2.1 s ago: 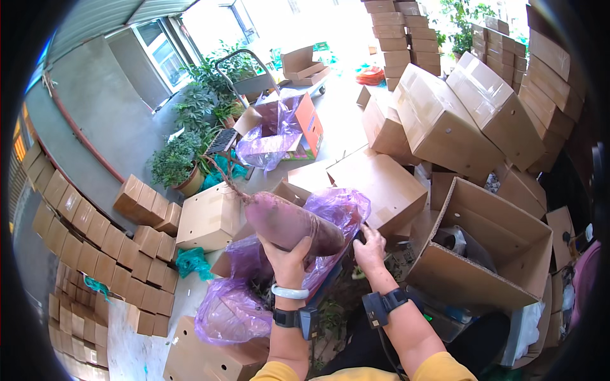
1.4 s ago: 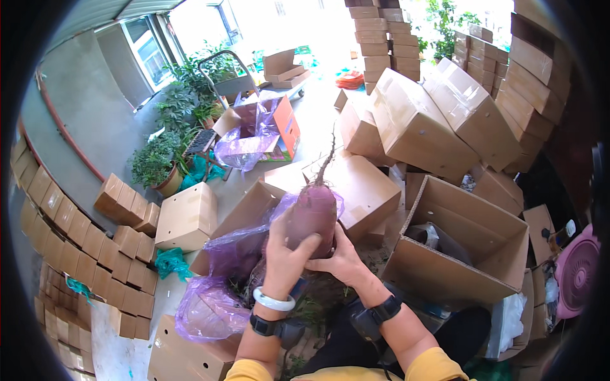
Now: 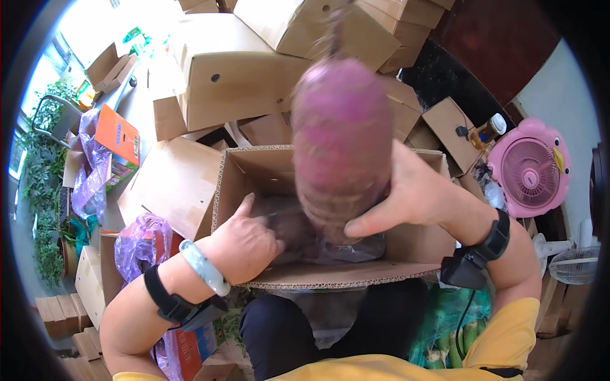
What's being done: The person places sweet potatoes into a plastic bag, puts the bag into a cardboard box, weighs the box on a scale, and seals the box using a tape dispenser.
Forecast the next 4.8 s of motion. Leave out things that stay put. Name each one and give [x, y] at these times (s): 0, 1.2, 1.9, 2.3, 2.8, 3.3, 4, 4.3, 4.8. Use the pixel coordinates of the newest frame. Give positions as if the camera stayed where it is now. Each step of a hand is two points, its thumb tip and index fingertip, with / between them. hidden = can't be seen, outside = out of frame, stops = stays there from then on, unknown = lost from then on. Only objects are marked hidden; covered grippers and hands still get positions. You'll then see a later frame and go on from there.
large purple sweet potato: [341, 148] [311, 234] [323, 241] [323, 241] [323, 241] [304, 233] [325, 234] stops
clear plastic bag: [310, 233] [296, 222] [317, 229] [319, 229] [318, 235] [295, 231] [274, 269] stops
open cardboard shipping box: [329, 219] [329, 219] [329, 219] [329, 219] [329, 219] [329, 219] [331, 228] [326, 251] [319, 266]
left hand: [256, 254]/[269, 250] [247, 258]/[244, 258] [250, 257]/[248, 257] [248, 254]/[246, 256] [247, 268]/[244, 268] [249, 261]/[246, 264] [244, 243]/[258, 230] [146, 324]/[149, 313] [155, 347]/[155, 337]
right hand: [351, 223]/[333, 127] [365, 255]/[339, 226] [393, 232]/[395, 215] [396, 206]/[391, 204] [390, 237]/[388, 228] [330, 239]/[327, 230] [384, 244]/[383, 229] [353, 267]/[346, 250] [303, 293]/[299, 275]

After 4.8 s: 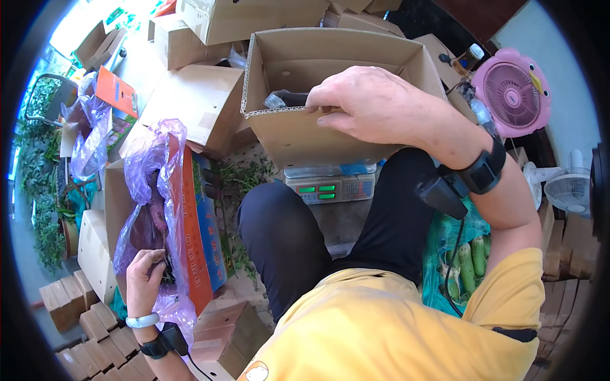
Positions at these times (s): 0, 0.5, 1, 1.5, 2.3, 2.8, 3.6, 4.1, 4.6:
purple sweet potato with dark top: [292, 106] [292, 106] [292, 106] [292, 106] [292, 106] [292, 106] [286, 125] [283, 135] [292, 124]
clear plastic bag: [286, 100] [286, 100] [286, 100] [321, 112] [314, 106] [300, 113] [312, 102] [313, 93] [308, 100]
open cardboard shipping box: [338, 100] [334, 96] [331, 83] [331, 85] [330, 95] stops
left hand: [161, 267]/[161, 253] [167, 252]/[169, 239] [179, 173]/[185, 153] [275, 108]/[301, 99] [263, 123]/[267, 124] [264, 133]/[267, 130] [267, 127]/[268, 125] stops
right hand: [328, 119]/[322, 107] [354, 99]/[347, 90] [350, 95]/[343, 98] [317, 110]/[301, 103] [321, 98]/[317, 102] [328, 100]/[329, 108] [279, 141]/[273, 142] [289, 146]/[272, 140] [281, 136]/[280, 138]

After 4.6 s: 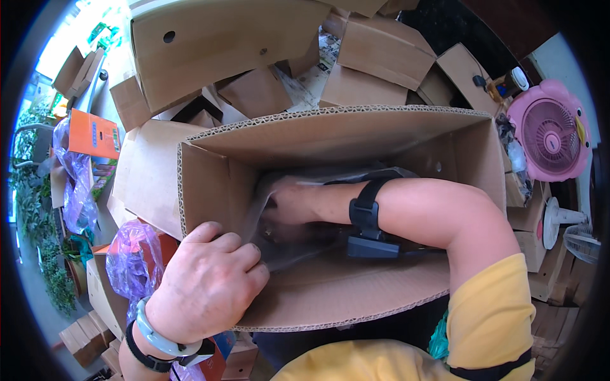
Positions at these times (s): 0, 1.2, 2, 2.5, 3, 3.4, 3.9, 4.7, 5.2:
purple sweet potato with dark top: [284, 231] [284, 231] [284, 231] [287, 231] [290, 230] [390, 198] [413, 203] [346, 283] [205, 364]
clear plastic bag: [305, 224] [305, 224] [321, 225] [323, 207] [312, 238] [339, 245] [353, 262] stops
left hand: [251, 284]/[250, 279] [255, 280]/[253, 274] [260, 285]/[256, 281] [256, 288]/[249, 287] [256, 278]/[243, 276] [264, 268]/[251, 263] [276, 256]/[281, 237] [237, 345]/[222, 331] outside
right hand: [275, 232]/[274, 227] [274, 198]/[266, 199] [312, 204]/[300, 194] [280, 242]/[263, 227] [312, 239]/[281, 202] [443, 182]/[423, 136] [479, 217]/[464, 144] [470, 334]/[476, 206] outside/[184, 358]

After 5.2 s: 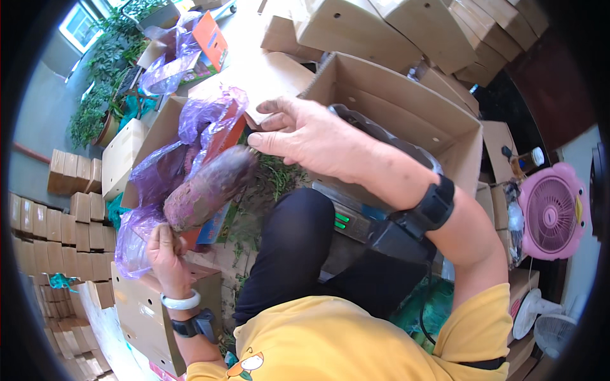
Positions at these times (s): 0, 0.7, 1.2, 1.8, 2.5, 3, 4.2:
purple sweet potato with dark top: [210, 189] [224, 237] [245, 248] hidden hidden hidden hidden
clear plastic bag: [386, 138] [386, 138] [386, 138] [377, 149] [395, 155] [386, 150] [385, 160]
left hand: [162, 224]/[170, 239] [211, 242]/[214, 248] [241, 271]/[238, 273] [323, 112]/[339, 104] [392, 140]/[393, 148] [387, 143]/[392, 135] [385, 171]/[382, 160]
right hand: [251, 140]/[257, 116] [432, 138]/[422, 131] [428, 140]/[439, 146] [424, 171]/[426, 180] [413, 165]/[408, 171] [393, 133]/[386, 146] [395, 166]/[384, 162]

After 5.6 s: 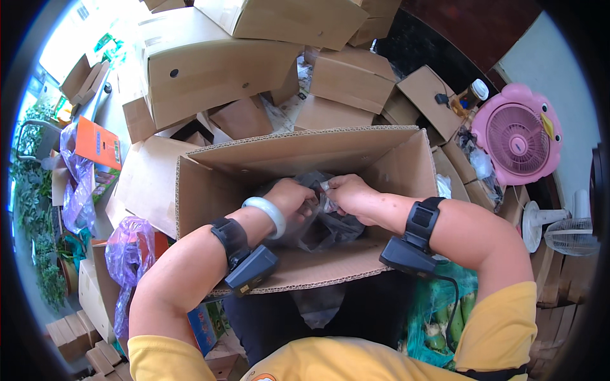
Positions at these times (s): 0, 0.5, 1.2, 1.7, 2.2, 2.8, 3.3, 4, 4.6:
clear plastic bag: [319, 214] [320, 212] [311, 211] [323, 216] [327, 218] [324, 244] [321, 236] [318, 226] [318, 226]
open cardboard shipping box: [307, 208] [307, 208] [307, 208] [307, 208] [316, 197] [293, 233] [317, 222] [315, 207] [314, 215]
left hand: [314, 195]/[316, 200] [313, 209]/[325, 204] [280, 201]/[293, 188] [254, 150]/[248, 147] [189, 212]/[200, 203] [284, 340]/[282, 340] [350, 327]/[328, 328] [332, 250]/[315, 244] [316, 276]/[324, 255]
right hand: [324, 194]/[319, 196] [321, 205]/[317, 199] [340, 233]/[333, 232] [363, 161]/[372, 154] [400, 183]/[412, 183] [320, 116]/[322, 106] [318, 103]/[310, 102] [342, 174]/[324, 165] [380, 177]/[377, 163]

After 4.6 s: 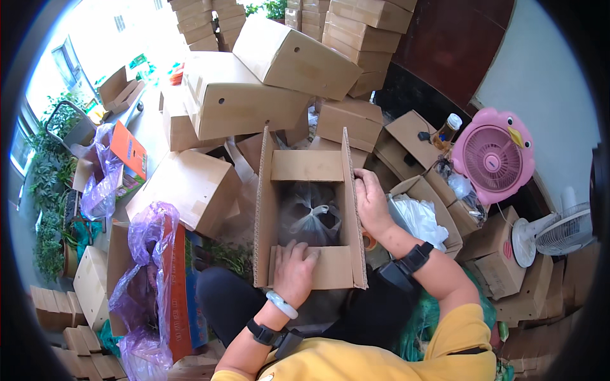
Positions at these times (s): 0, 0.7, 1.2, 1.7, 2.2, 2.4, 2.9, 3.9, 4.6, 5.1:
left hand: [308, 265]/[316, 246] [171, 209]/[204, 181] [191, 204]/[225, 179] [198, 196]/[232, 176] [214, 181]/[212, 172] [218, 185]/[207, 163] [169, 198]/[200, 174] [187, 196]/[217, 175] [231, 205]/[212, 177] [292, 232]/[289, 188]
right hand: [356, 181]/[355, 173] [196, 225]/[188, 197] [215, 168]/[221, 166] [223, 175]/[232, 165] [220, 133]/[223, 154] [202, 142]/[195, 166] [201, 160]/[208, 161] [205, 155]/[207, 157] [258, 157]/[247, 160] [347, 182]/[349, 166]

